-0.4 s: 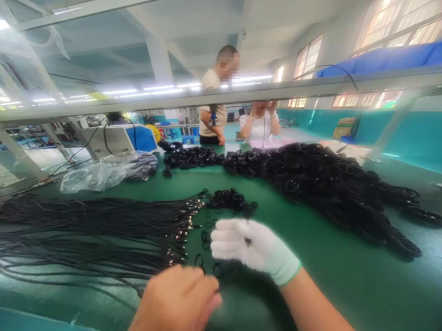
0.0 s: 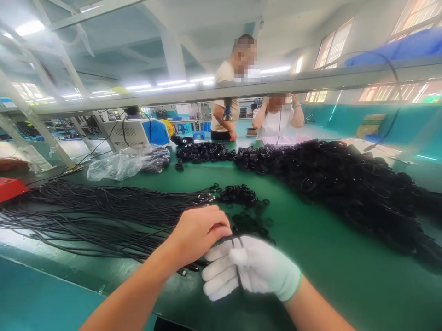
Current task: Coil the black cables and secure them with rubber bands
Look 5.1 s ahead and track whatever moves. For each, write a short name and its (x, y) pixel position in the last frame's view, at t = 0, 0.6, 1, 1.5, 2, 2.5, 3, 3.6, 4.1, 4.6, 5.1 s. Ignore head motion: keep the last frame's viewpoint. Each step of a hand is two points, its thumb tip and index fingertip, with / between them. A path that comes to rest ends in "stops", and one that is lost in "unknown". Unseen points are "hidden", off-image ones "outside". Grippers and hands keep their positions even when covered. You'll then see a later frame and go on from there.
black cable: (235, 250) (240, 245) (237, 256) (230, 263) (235, 252) (219, 282) (232, 254) (226, 260) (226, 272) (220, 272) (223, 304)
left hand: (228, 227)/(229, 234) (225, 272)/(222, 277) (216, 238)/(220, 247) (222, 269)/(216, 269) (201, 256)/(206, 264) (212, 279)/(207, 278) (196, 247)/(203, 251) (221, 259)/(213, 258) (219, 254)/(221, 255) (216, 270)/(218, 266) (216, 291)/(236, 282)
right hand: (235, 255)/(212, 260) (236, 235)/(225, 236) (236, 253)/(219, 250) (224, 259)/(210, 255) (234, 237)/(226, 236) (215, 281)/(199, 280) (232, 235)/(219, 224) (217, 264)/(207, 262) (222, 271)/(208, 272) (213, 301)/(200, 322) outside

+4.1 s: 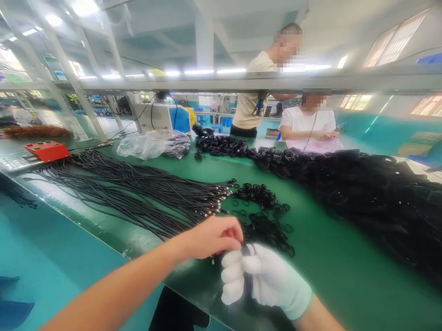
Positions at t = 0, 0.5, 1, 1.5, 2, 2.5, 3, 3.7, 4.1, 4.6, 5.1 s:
black cable: (247, 265) (242, 263) (249, 295) (243, 280) (252, 252) (250, 250) (247, 253) (261, 231) (268, 240) (266, 238) (249, 245)
black rubber band: hidden hidden hidden hidden hidden hidden hidden (247, 232) (248, 250) (240, 250) (255, 269)
left hand: (239, 245)/(240, 247) (235, 260)/(237, 257) (241, 280)/(263, 276) (236, 261)/(256, 267) (239, 241)/(252, 235) (244, 240)/(246, 238) (238, 238)/(244, 238) (242, 232)/(240, 241) (242, 242)/(238, 245) (236, 257)/(243, 240) (251, 276)/(250, 242)
right hand: (246, 263)/(229, 260) (241, 289)/(224, 305) outside (282, 265)/(254, 265) (243, 268)/(229, 246) (240, 255)/(234, 251) (238, 256)/(231, 253) (244, 233)/(249, 220) (268, 252)/(252, 242) (262, 236)/(251, 228) (241, 263)/(245, 215)

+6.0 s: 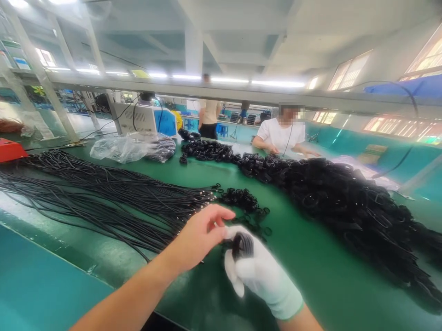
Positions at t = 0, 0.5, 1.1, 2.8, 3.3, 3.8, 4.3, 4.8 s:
black cable: (242, 246) (231, 248) (225, 251) hidden hidden (313, 226) stops
black cable: hidden hidden hidden (143, 231) (138, 215) (185, 204) (240, 249) (246, 242)
left hand: (230, 234)/(238, 221) (231, 238)/(241, 229) (215, 232)/(229, 231) (139, 237)/(145, 236) (138, 215)/(135, 219) (174, 207)/(184, 204) (230, 237)/(236, 247) (235, 229)/(241, 232)
right hand: (235, 270)/(224, 238) (238, 228)/(217, 239) (226, 256)/(214, 236) unknown

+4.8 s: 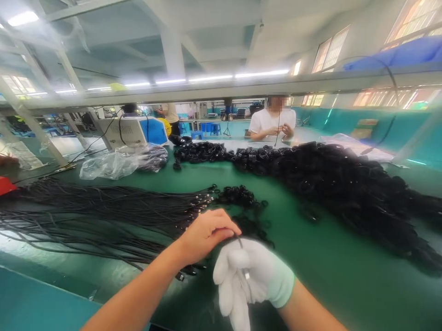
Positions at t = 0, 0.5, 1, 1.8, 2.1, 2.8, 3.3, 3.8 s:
black cable: (240, 243) (267, 224) (235, 257) (235, 267) (241, 243) (237, 249) (219, 292) (234, 247)
left hand: (229, 231)/(236, 233) (214, 268)/(216, 271) (230, 232)/(226, 234) (225, 240)/(224, 245) (212, 261)/(215, 270) (203, 249)/(207, 257) (214, 274)/(209, 269) (198, 252)/(203, 260)
right hand: (237, 252)/(219, 276) (262, 202)/(260, 208) (233, 257)/(208, 260) (235, 266)/(207, 265) (241, 227)/(228, 224) unknown

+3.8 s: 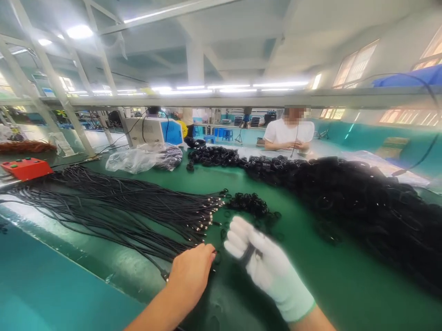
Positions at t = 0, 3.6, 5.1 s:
black cable: (248, 253) (240, 277) (240, 256)
left hand: (210, 253)/(214, 262) (238, 265)/(250, 275) (233, 245)/(234, 243)

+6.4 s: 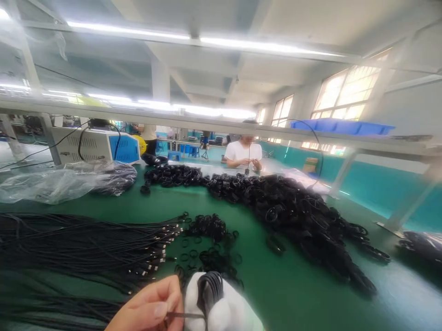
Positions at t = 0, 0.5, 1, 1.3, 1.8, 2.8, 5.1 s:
black cable: (210, 291) (209, 274) (197, 292) (207, 293) (202, 288) (191, 297) hidden
black rubber band: (186, 315) (186, 296) (197, 322) (193, 316) hidden hidden hidden
left hand: (176, 293)/(174, 310) (173, 313)/(191, 285) outside/(192, 298) (181, 303)/(185, 320) (191, 284)/(206, 259) (182, 275)/(200, 269) (142, 229)/(144, 231)
right hand: (210, 319)/(196, 301) (193, 299)/(192, 275) (189, 317)/(196, 254) outside/(192, 286) (193, 325)/(182, 291) (187, 305)/(177, 288) (165, 319)/outside

